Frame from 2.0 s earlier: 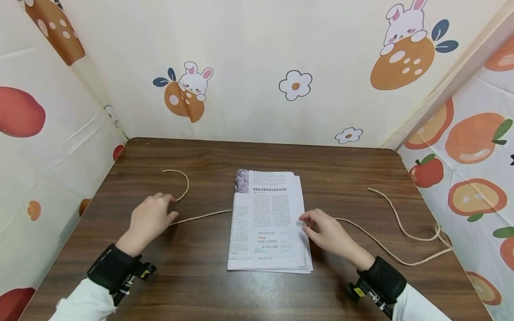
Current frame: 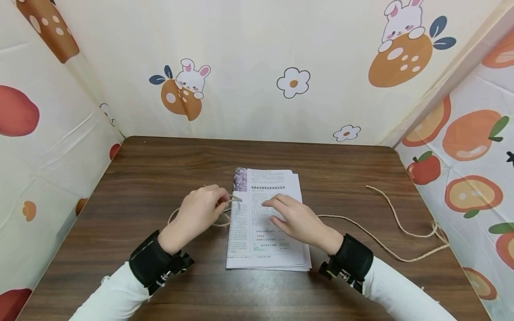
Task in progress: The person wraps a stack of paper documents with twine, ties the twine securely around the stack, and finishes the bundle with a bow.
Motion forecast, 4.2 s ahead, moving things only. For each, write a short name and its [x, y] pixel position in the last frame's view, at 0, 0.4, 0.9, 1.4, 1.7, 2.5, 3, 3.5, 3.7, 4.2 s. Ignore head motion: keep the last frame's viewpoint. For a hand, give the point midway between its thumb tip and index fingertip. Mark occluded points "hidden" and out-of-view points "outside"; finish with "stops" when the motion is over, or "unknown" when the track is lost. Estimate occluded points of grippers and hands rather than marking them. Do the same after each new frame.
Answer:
long beige twine: [225, 224] [248, 227] [263, 218] [277, 211] [286, 205] [300, 196] stops
left hand: [226, 204] [251, 208] [244, 210] [217, 210] [214, 212] [215, 213] [216, 216] [217, 218] [220, 221] [222, 222]
right hand: [267, 213] [262, 209] [289, 201] [342, 190] [361, 191] [382, 203] [400, 212] [411, 224] [414, 225] [415, 209]

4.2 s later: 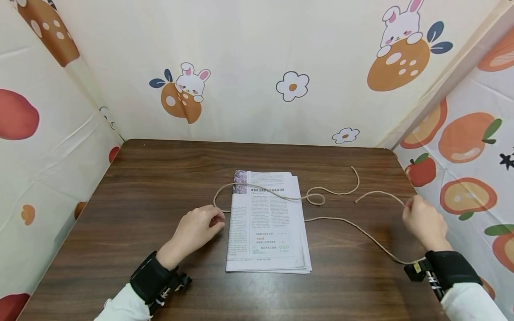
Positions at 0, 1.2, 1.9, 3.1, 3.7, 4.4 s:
long beige twine: [299, 199] [297, 202] [295, 199] [288, 197] [280, 197] [276, 195]
left hand: [222, 224] [236, 204] [273, 127] [257, 130] [231, 136] [195, 159]
right hand: [413, 211] [348, 137] [296, 125] [295, 164] [320, 179] [298, 164]

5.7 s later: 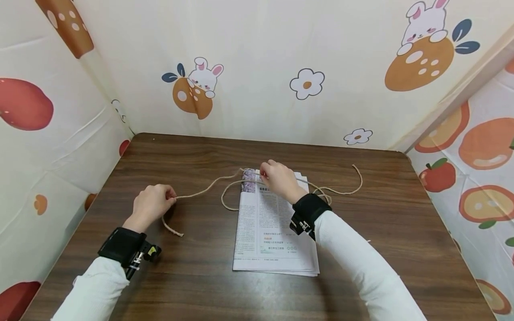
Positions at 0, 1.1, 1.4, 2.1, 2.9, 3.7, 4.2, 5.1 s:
long beige twine: [253, 181] [259, 182] [259, 182] [260, 182] [258, 188] [256, 191] [256, 199] [257, 190]
left hand: [171, 200] [224, 187] [230, 184] [234, 185] [236, 192] [244, 199] [247, 206] [238, 193]
right hand: [262, 176] [276, 180] [275, 181] [275, 182] [267, 187] [264, 187] [264, 198] [264, 198]

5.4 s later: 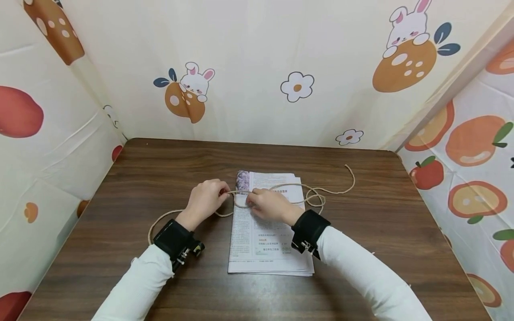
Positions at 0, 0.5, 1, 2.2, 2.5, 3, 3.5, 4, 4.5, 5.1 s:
long beige twine: [249, 193] [264, 194] [262, 201] [273, 205] stops
left hand: [228, 194] [224, 194] [221, 196] [214, 197] [214, 198] [219, 195] [238, 216] [242, 228] [256, 238] [222, 249]
right hand: [250, 208] [253, 217] [268, 225] [326, 230] [341, 227] [334, 230] [330, 234] [333, 216] [333, 194] [336, 199]

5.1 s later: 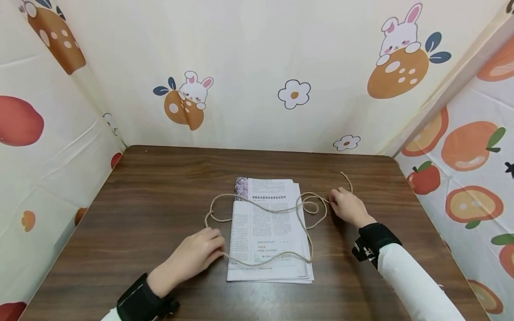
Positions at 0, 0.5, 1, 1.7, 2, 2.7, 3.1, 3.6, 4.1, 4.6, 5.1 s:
left hand: [221, 254] [176, 243] [152, 241] [189, 230] [225, 229] [224, 232] [204, 237] [191, 242] [217, 231] [239, 222] [237, 222]
right hand: [334, 204] [342, 205] [351, 206] [336, 201] [330, 201] [338, 204] [350, 205] [362, 205] [333, 204] [320, 209] [322, 212]

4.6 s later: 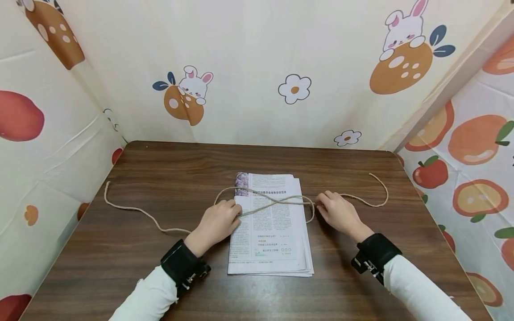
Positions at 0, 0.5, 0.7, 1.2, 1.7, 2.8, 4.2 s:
long beige twine: [277, 202] [277, 204] [279, 204] [279, 203] [278, 208] [276, 205] [274, 212]
left hand: [239, 218] [237, 218] [232, 220] [217, 227] [208, 233] [236, 221] [228, 226]
right hand: [320, 206] [322, 208] [328, 208] [342, 209] [354, 211] [308, 214] [322, 212]

